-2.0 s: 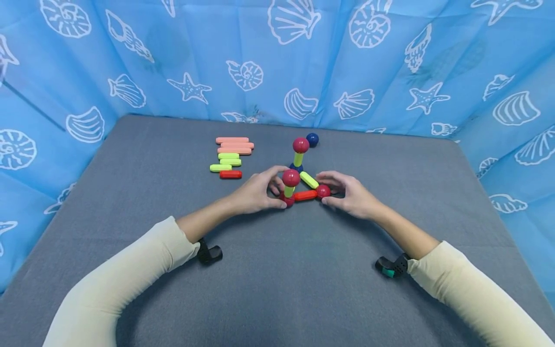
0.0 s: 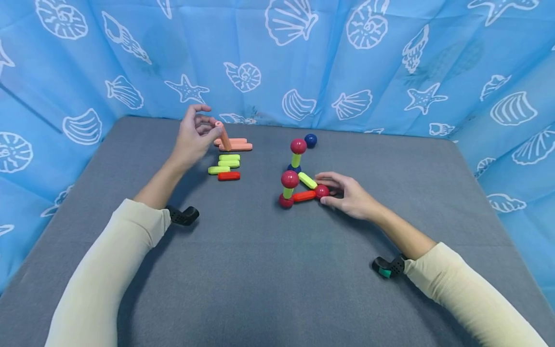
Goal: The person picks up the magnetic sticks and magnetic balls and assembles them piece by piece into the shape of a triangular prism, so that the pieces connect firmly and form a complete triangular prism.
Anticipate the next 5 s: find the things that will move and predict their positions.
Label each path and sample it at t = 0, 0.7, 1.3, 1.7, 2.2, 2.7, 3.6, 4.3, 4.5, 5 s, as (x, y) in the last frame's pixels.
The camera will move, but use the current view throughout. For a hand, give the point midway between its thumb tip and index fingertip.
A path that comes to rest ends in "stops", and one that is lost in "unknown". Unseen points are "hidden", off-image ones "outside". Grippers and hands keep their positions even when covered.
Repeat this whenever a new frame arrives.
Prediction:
long pink magnetic stick: (224, 136) (286, 167) (296, 166) stops
short red magnetic stick: (229, 176) (229, 176) (229, 176) (229, 176) (229, 176) (231, 177) (286, 162) (298, 162) (300, 163) (294, 160)
left hand: (225, 120) (289, 147) (299, 149) (298, 153) (248, 157) (234, 174) (285, 156) (298, 156) (298, 156) (294, 158)

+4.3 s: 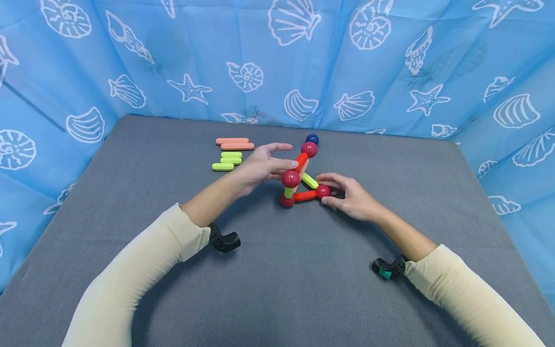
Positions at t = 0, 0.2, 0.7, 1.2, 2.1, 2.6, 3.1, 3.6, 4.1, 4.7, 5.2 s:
magnetic stick and ball structure: (302, 183) (302, 183) (301, 183) (301, 182) (298, 185) (293, 180) stops
long pink magnetic stick: (302, 172) (302, 172) (302, 172) (297, 176) (297, 177) (292, 166) (289, 172) stops
short lime magnetic stick: (223, 167) (223, 167) (223, 167) (223, 167) (223, 167) (223, 167) (223, 167) (223, 167) (224, 167) (261, 189) (289, 198)
left hand: (299, 156) (300, 156) (296, 158) (297, 193) (289, 184) (286, 178) (286, 179) (257, 166) (229, 165) (264, 189) (296, 196)
right hand: (326, 189) (326, 189) (326, 189) (325, 190) (319, 184) (311, 170) (313, 179) stops

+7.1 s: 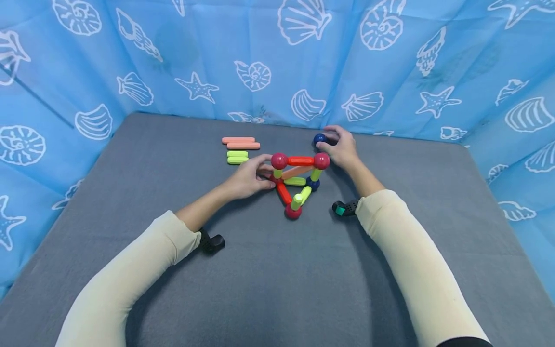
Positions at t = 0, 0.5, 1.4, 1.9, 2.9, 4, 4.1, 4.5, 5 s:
long pink magnetic stick: (244, 146) (244, 146) (244, 146) (244, 146) (245, 146) (254, 152) (256, 160) (269, 186) (285, 187)
blue magnetic ball: (320, 141) (329, 134) (300, 194) stops
left hand: (282, 173) (282, 173) (282, 173) (282, 173) (243, 140) (252, 146) (254, 155) (270, 177) (285, 177)
right hand: (327, 136) (335, 132) (309, 188) (329, 168) (316, 179) stops

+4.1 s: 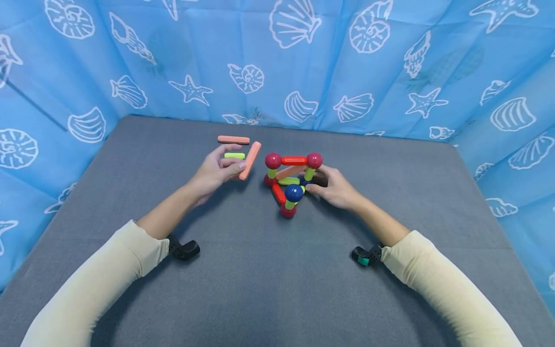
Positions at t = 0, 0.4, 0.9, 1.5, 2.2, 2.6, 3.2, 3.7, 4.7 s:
long pink magnetic stick: (250, 161) (262, 186) (278, 186) (280, 182) (280, 188) stops
short lime magnetic stick: (232, 162) (232, 162) (232, 162) (232, 162) (232, 162) (236, 164) (262, 180) (278, 176) (281, 172)
left hand: (248, 155) (264, 178) (279, 177) (277, 174) (237, 157) (243, 160) (263, 168) (277, 164) (281, 190)

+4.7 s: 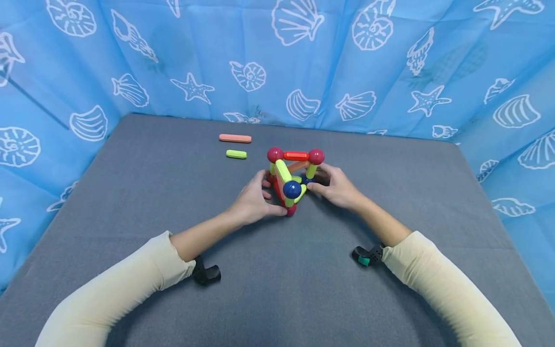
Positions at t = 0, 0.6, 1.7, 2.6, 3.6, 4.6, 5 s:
long pink magnetic stick: (281, 187) (286, 170) (285, 165) stops
long pink magnetic stick: (235, 138) (235, 138) (235, 138) (235, 138) (238, 140) (264, 182) (282, 183)
short red magnetic stick: (296, 156) (307, 155) stops
short lime magnetic stick: (290, 201) (273, 182) (270, 174) stops
short lime magnetic stick: (283, 171) (284, 155) (287, 151) stops
blue magnetic ball: (292, 190) (273, 170) (270, 160) stops
left hand: (283, 188) (279, 177) (278, 173) (272, 170) (244, 135) (266, 171) (279, 167)
right hand: (311, 176) (320, 188) (316, 163) stops

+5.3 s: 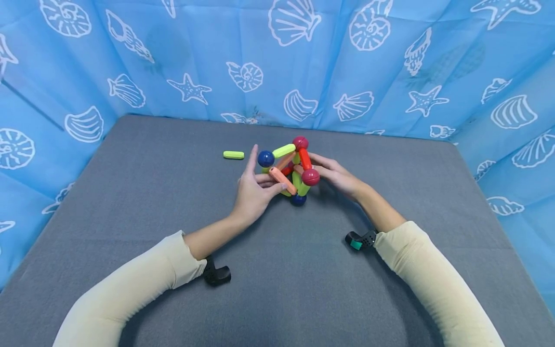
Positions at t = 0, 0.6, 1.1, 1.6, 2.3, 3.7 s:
short lime magnetic stick: (233, 154) (233, 154) (233, 154) (233, 154) (233, 156) (287, 168)
left hand: (277, 164) (280, 163) (282, 165) (255, 160) (239, 149) (294, 161)

